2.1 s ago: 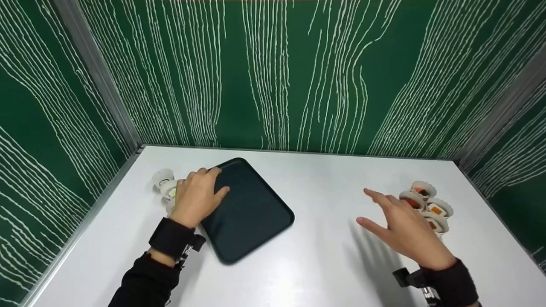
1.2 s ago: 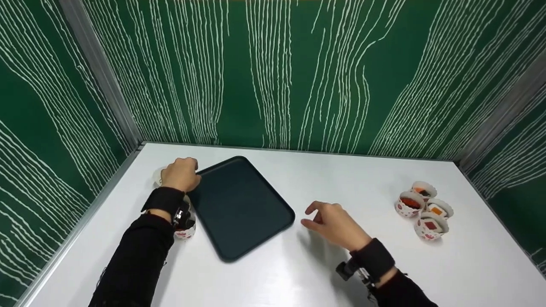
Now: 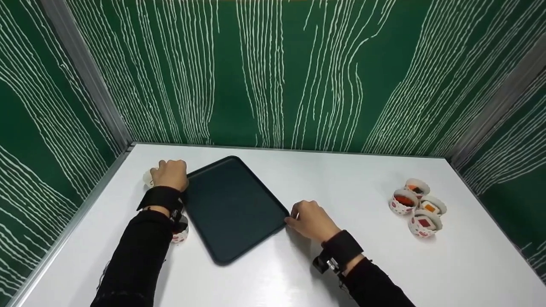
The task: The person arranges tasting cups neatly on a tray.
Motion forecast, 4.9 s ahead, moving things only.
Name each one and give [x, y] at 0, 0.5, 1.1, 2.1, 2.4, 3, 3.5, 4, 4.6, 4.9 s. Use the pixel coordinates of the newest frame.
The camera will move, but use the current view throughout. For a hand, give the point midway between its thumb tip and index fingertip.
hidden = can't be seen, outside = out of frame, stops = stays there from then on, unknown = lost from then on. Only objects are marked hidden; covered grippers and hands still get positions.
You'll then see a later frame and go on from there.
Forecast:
dark rectangular tray: [234, 207] [234, 207] [237, 208] [274, 218] [281, 221] [294, 226] [296, 228] stops
patterned paper cup with dark square piece: [177, 229] [177, 229] [177, 229] hidden hidden hidden hidden [213, 242] [214, 249] [214, 249]
left hand: [193, 172] [192, 175] [195, 177] [228, 182] [236, 186] [245, 196] [245, 201] [245, 213] [246, 220] [247, 213]
right hand: [300, 220] [299, 220] [303, 222] [348, 225] [356, 227] [371, 228] [374, 226] [373, 221] [374, 217] [373, 217]

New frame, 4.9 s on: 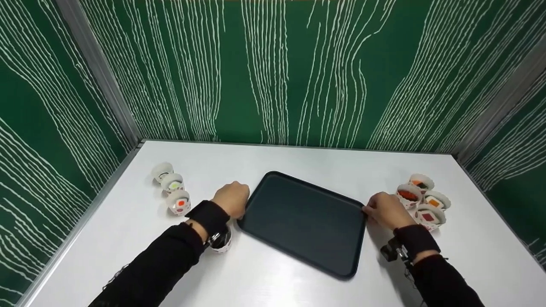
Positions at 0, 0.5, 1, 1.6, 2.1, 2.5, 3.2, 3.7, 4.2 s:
left hand: [252, 206] [256, 207] [258, 213] [260, 222] [263, 230] [262, 229] [263, 226] [253, 208] [238, 223]
right hand: [376, 211] [376, 209] [378, 206] [372, 199] [369, 195] [369, 195] [365, 195] [362, 191] [360, 188]

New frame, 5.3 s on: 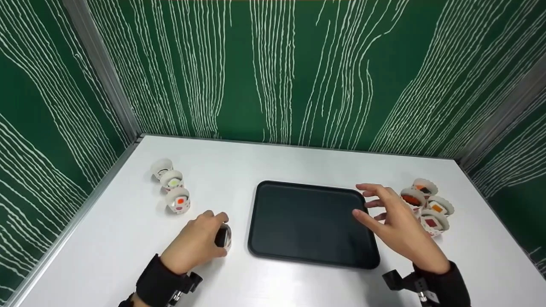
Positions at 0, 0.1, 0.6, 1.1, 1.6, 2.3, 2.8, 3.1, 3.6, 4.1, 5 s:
patterned paper cup with dark square piece: [220, 237] [220, 237] [220, 238] [221, 235] [236, 221] [273, 210] [298, 215] [307, 220] [313, 223] [315, 222] [324, 222]
left hand: [236, 238] [235, 238] [237, 238] [236, 236] [254, 221] [291, 209] [315, 213] [325, 218] [329, 220] stops
right hand: [365, 198] [366, 198] [367, 199] [368, 201] [367, 202] [353, 206] [344, 213] [335, 218] [329, 222] stops

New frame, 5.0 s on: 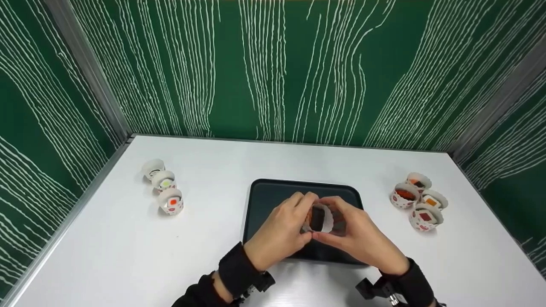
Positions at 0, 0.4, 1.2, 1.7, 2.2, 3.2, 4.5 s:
patterned paper cup with dark square piece: [318, 219] [323, 220] [321, 220] [300, 212] [277, 195] [265, 185] [264, 184]
left hand: [325, 216] [323, 215] [309, 202] [263, 173] [254, 172] [255, 173] [261, 176]
right hand: [325, 215] [326, 216] [327, 215] [305, 208] [284, 191] [272, 182] [276, 177]

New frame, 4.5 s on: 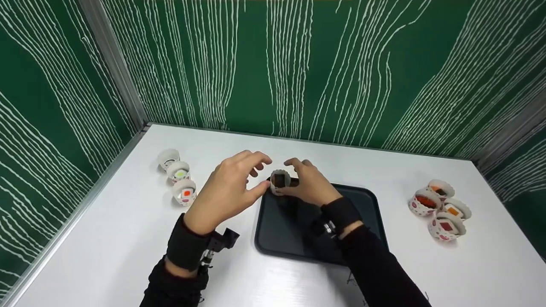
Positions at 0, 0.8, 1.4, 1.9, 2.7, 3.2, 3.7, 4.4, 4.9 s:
patterned paper cup with dark-edged pale roll: [169, 159] [169, 159] [169, 159] [169, 159] [169, 159] [169, 159] [166, 162] [162, 165] [155, 170]
left hand: [280, 173] [292, 179] [298, 186] [302, 190] [246, 165] [189, 150] [186, 160] [179, 165] [172, 169]
right hand: [293, 175] [325, 188] [354, 191] [390, 186] [403, 185] stops

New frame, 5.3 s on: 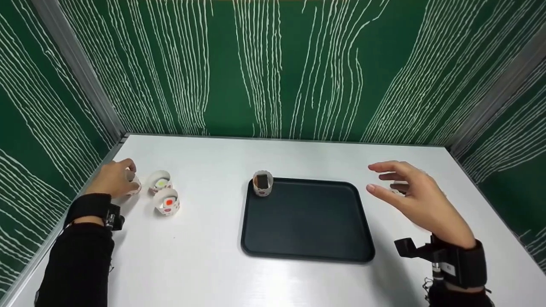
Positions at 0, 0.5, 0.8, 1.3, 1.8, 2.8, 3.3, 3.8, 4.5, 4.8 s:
patterned paper cup with dark-edged pale roll: [131, 182] [128, 178] [134, 175] [154, 170] [190, 171] [247, 183] [281, 190] [298, 200] [310, 207] [311, 208]
left hand: [148, 179] [146, 174] [153, 171] [173, 168] [206, 168] [261, 179] [294, 187] [312, 196] [324, 204] [325, 205]
right hand: [380, 177] [379, 176] [379, 176] [379, 177] [379, 177] [367, 182] [356, 186] [345, 190] [328, 204] [327, 205]

